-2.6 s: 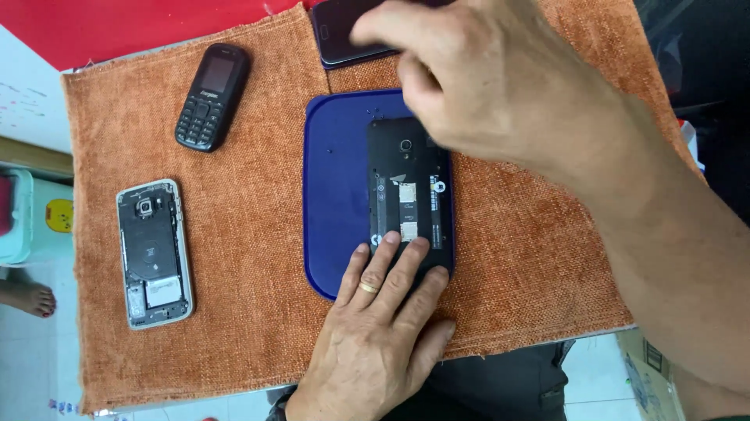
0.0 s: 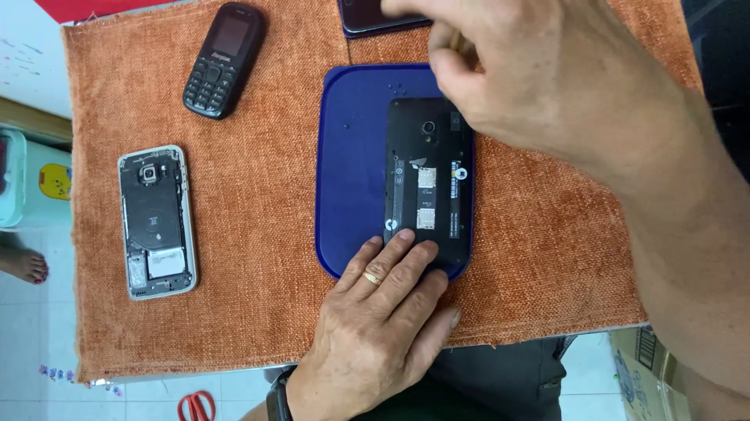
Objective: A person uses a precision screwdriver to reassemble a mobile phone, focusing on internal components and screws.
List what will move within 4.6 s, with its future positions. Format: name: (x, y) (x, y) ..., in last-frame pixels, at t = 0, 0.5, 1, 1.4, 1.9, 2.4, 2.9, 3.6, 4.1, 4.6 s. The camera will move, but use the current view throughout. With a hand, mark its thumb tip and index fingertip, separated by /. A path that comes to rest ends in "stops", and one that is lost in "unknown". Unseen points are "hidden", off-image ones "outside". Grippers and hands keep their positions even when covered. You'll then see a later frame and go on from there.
gold precision screwdriver: (462, 47) (459, 52) (457, 57) (460, 48) (456, 44) (460, 45) (465, 61) (462, 48) stops

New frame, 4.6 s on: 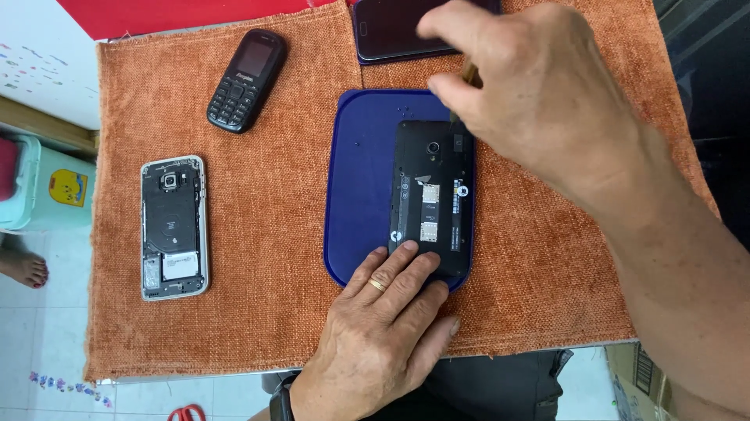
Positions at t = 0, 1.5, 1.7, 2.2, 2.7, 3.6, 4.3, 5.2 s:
gold precision screwdriver: (468, 77) (460, 83) (456, 86) (459, 79) (566, 132) (545, 144) stops
right hand: (440, 66)/(426, 25) (438, 73)/(441, 30) (433, 76)/(433, 36) (435, 71)/(441, 26) (561, 93)/(584, 62) (538, 116)/(552, 88) (538, 119)/(558, 86) (537, 126)/(559, 78)

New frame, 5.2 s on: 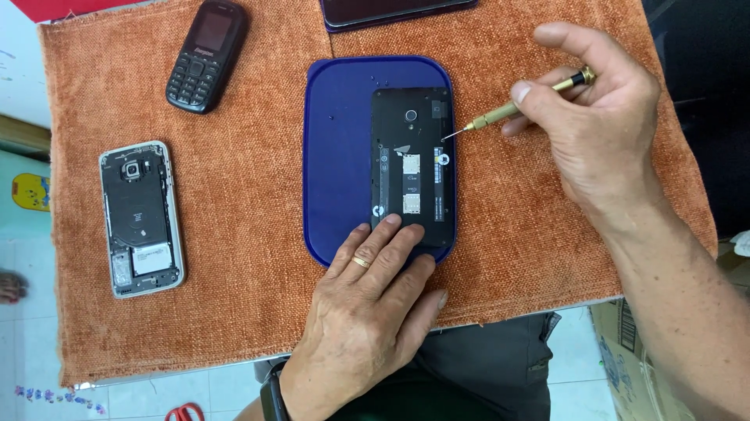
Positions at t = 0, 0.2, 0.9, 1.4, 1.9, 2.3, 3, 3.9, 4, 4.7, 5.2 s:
gold precision screwdriver: (519, 106) (519, 106) (519, 107) (514, 97) (435, 95) (451, 92) (461, 101) (455, 101) (452, 96) (440, 106) (446, 94)
right hand: (512, 87)/(532, 34) (512, 88)/(531, 34) (510, 89)/(532, 33) (505, 78)/(510, 17) (438, 83)/(387, 53) (438, 84)/(395, 61) (436, 84)/(408, 67) (418, 77)/(432, 90) (436, 80)/(419, 83) (429, 83)/(398, 80) (430, 84)/(396, 61)

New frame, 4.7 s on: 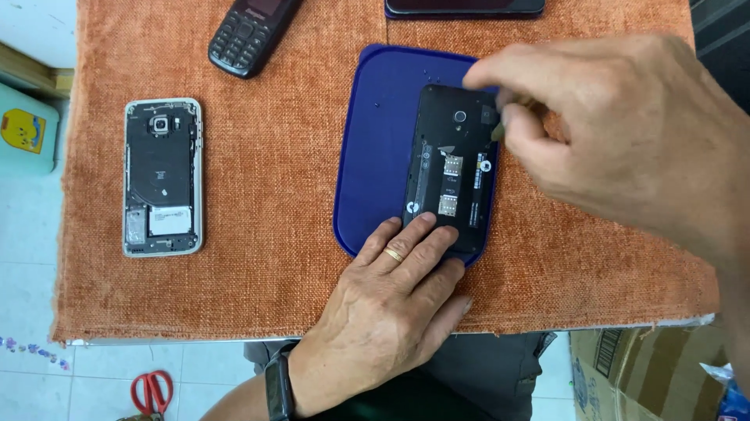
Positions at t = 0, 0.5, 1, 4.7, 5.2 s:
gold precision screwdriver: (516, 112) (525, 100) (524, 106) (557, 115) (559, 124)
left hand: (471, 298)/(461, 266) (472, 300)/(461, 267) (473, 299)/(462, 267) (590, 414)/(589, 412) unknown
right hand: (511, 87)/(477, 78) (510, 88)/(481, 58) (501, 87)/(485, 77) (545, 90)/(518, 54) (544, 115)/(530, 59)

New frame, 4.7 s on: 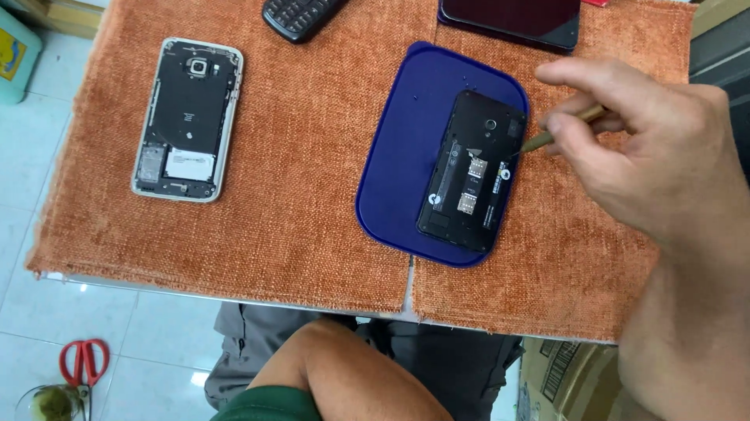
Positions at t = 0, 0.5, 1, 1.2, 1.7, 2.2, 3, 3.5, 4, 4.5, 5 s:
gold precision screwdriver: (568, 129) (569, 137) (588, 128) (585, 72) (492, 83) (486, 85) (543, 121) (527, 121) stops
right hand: (561, 106)/(546, 67) (556, 128)/(555, 74) (569, 127)/(582, 73) (573, 59)/(603, 2) (495, 66)/(512, 26) (482, 70)/(502, 26) (545, 85)/(559, 58) (528, 86)/(540, 58) (525, 89)/(538, 59) (526, 88)/(539, 60) (522, 95)/(542, 56)

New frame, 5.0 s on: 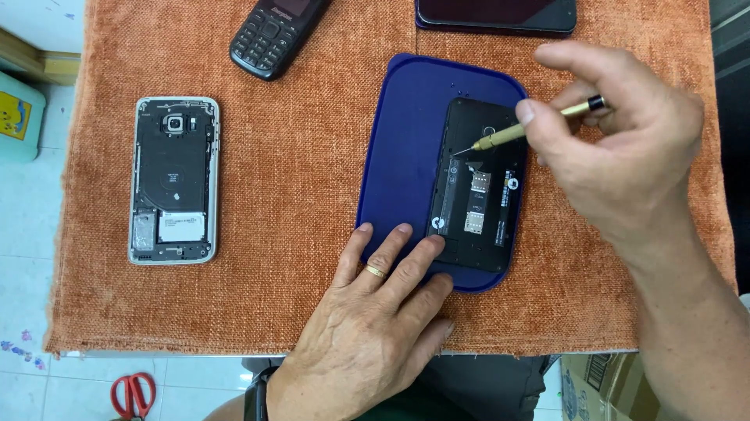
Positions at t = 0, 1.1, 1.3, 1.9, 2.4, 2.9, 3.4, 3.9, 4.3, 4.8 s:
gold precision screwdriver: (530, 126) (526, 138) (528, 141) (545, 134) (525, 139) (521, 140) (509, 131) (479, 113) (469, 111) (462, 118)
left hand: (453, 324)/(450, 281) (447, 317)/(438, 244) (437, 241)/(440, 175) (418, 188)/(443, 144) (410, 195)/(428, 154) (412, 195)/(436, 147) (410, 190)/(420, 151) (418, 190)/(418, 154) (441, 274)/(443, 227) (466, 317)/(465, 277)
right hand: (524, 94)/(543, 49) (530, 109)/(531, 67) (523, 112)/(523, 75) (553, 99)/(558, 63) (528, 104)/(537, 66) (531, 106)/(532, 66) (524, 110)/(497, 56) (470, 96)/(431, 67) (461, 106)/(427, 66) (465, 106)/(424, 65)

